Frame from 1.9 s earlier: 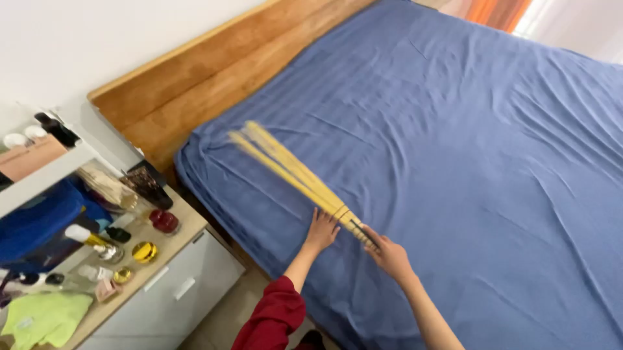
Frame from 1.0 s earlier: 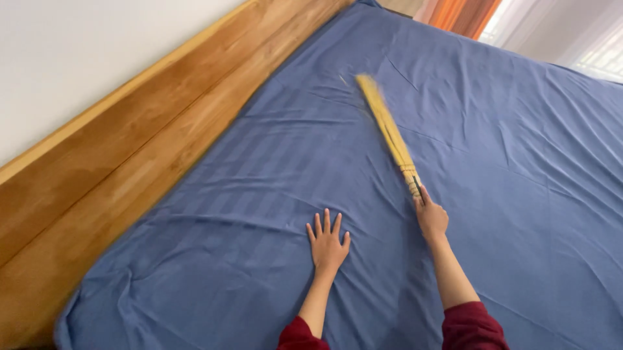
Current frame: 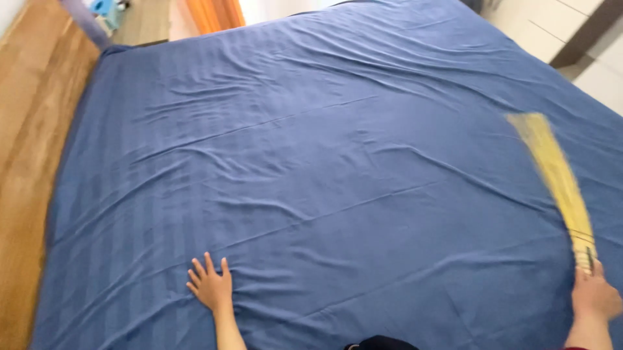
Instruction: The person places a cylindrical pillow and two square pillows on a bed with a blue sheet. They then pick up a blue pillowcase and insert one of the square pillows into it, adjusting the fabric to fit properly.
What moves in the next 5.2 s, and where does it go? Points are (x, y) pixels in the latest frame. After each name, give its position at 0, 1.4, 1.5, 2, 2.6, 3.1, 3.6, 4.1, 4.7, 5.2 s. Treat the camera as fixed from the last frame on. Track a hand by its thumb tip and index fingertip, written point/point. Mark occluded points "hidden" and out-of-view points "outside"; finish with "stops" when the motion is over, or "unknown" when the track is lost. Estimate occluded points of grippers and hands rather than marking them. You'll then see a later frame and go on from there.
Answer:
yellow stick broom: (565, 192) outside outside outside outside outside outside outside outside outside
left hand: (224, 259)/(204, 252) outside outside outside outside outside outside outside outside outside
right hand: (579, 270)/(595, 269) outside outside outside outside outside outside outside outside outside

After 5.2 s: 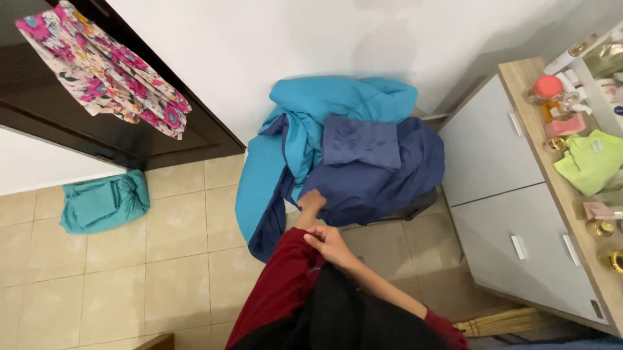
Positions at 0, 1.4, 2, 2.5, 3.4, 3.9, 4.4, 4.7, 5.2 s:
folded blue pillowcase: (361, 143) (357, 158) (442, 182) outside outside hidden hidden hidden hidden
stack of folded blue pillowcases: (361, 146) (358, 161) (442, 188) outside outside hidden hidden hidden hidden
turquoise and navy comforter: (331, 160) (331, 160) (331, 160) (331, 160) (331, 160) (331, 160) (355, 174) (350, 176) (336, 195)
left hand: (313, 176)/(316, 174) (339, 159)/(337, 148) (394, 173)/(408, 172) (575, 320)/(603, 340) (452, 229)/(458, 224) (333, 160)/(330, 145) (326, 153)/(326, 138) (325, 171)/(327, 165) (285, 223)/(279, 203)
right hand: (304, 237)/(302, 235) (379, 181)/(378, 182) (446, 211)/(499, 212) outside outside (437, 197)/(453, 183) (333, 184)/(339, 169) (381, 169)/(398, 161) (332, 178)/(335, 165)

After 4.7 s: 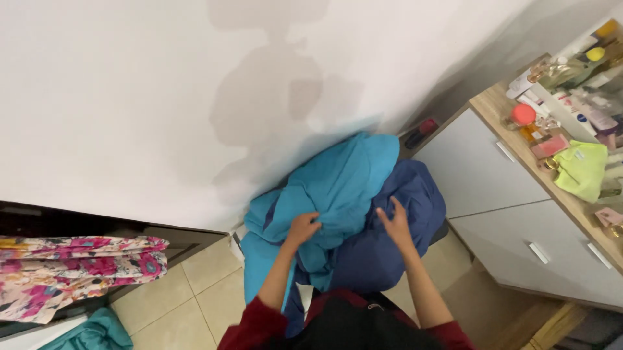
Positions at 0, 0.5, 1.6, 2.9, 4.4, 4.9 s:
turquoise and navy comforter: (341, 214) (335, 242) outside (245, 288) stops
white pillow: hidden (355, 163) (355, 163) (304, 209) outside outside
left hand: (319, 224)/(319, 216) (303, 313)/(288, 290) outside (289, 274)/(288, 268) outside outside
right hand: (378, 209)/(392, 196) (332, 234)/(331, 218) (276, 317)/(277, 308) (325, 201)/(316, 177) outside outside

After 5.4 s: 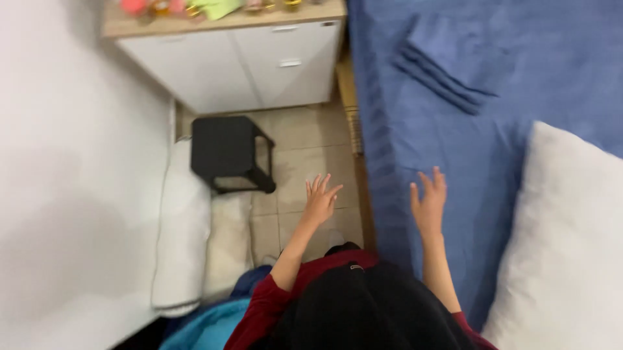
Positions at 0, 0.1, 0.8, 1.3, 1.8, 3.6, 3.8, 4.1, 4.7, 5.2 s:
cream pillow: (229, 243) (229, 243) (229, 243) (229, 243) (193, 246) (601, 256) (617, 275) outside outside outside
white cylindrical bolster pillow: (182, 228) (182, 228) (182, 228) (182, 228) (147, 236) hidden (401, 106) (483, 62) outside outside
left hand: (334, 198)/(340, 186) (304, 205)/(307, 194) (202, 279)/(200, 273) (164, 244)/(131, 243) (164, 265)/(155, 257) unknown
right hand: (411, 188)/(421, 177) (349, 186)/(350, 174) (242, 237)/(232, 229) (200, 233)/(188, 206) (202, 239)/(209, 236) outside outside (537, 252)/(621, 258) (575, 238)/(599, 244) (583, 239)/(593, 244)

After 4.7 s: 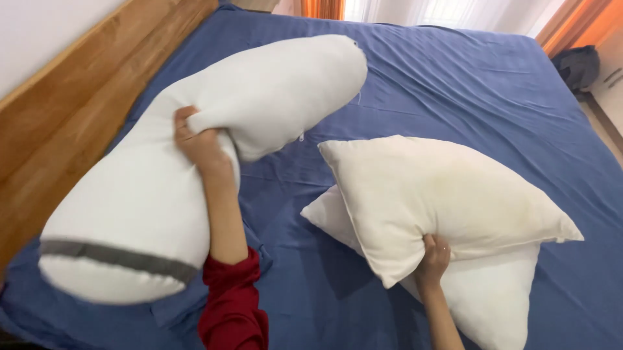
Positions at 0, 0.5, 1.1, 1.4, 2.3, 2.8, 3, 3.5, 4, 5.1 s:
white pillow: (458, 272) (458, 272) (458, 272) (458, 272) (407, 220) (400, 210) (381, 220) (326, 269) (408, 230) (523, 287)
cream pillow: (438, 202) (450, 197) (471, 239) (508, 261) outside outside stops
white cylindrical bolster pillow: (204, 141) (257, 124) stops
left hand: (218, 123)/(200, 113) (297, 183)/(292, 175) (324, 213)/(323, 198) (357, 223)/(349, 208) (472, 282)/(460, 254) (411, 236)/(403, 228) (420, 253)/(404, 230) (290, 305)/(284, 301) (374, 280)/(357, 256) (398, 292)/(394, 288)
right hand: (418, 242)/(427, 233) (422, 243)/(428, 239) (550, 310)/(553, 303) outside outside (528, 267)/(543, 255) (513, 270)/(517, 260) (382, 236)/(387, 216) (548, 264)/(548, 272) outside

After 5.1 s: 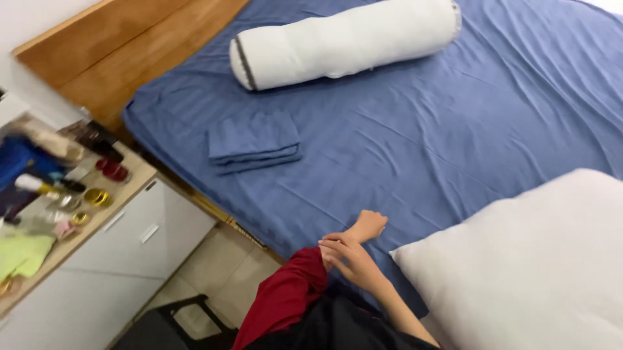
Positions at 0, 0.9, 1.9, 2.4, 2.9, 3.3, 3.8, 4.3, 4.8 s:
folded blue pillowcase: (253, 138) (253, 138) (253, 138) (253, 138) (253, 138) (253, 138) (261, 142) (317, 170) (289, 184)
white cylindrical bolster pillow: (346, 44) (346, 44) (308, 30) (262, 64) (213, 83) (193, 83) (203, 87) stops
left hand: (383, 225)/(381, 221) (280, 101)/(285, 102) (278, 62)/(273, 50) (214, 92)/(209, 90) (164, 123)/(159, 123) (163, 117)/(161, 113) (274, 159)/(277, 153) (298, 203)/(312, 196) (305, 164)/(328, 179)
right hand: (326, 261)/(321, 241) (227, 177)/(228, 170) (327, 174)/(324, 174) (301, 112)/(323, 87) (255, 82)/(250, 68) (258, 152)/(260, 137) (293, 187)/(293, 181) (316, 175)/(309, 165) (296, 183)/(299, 168)

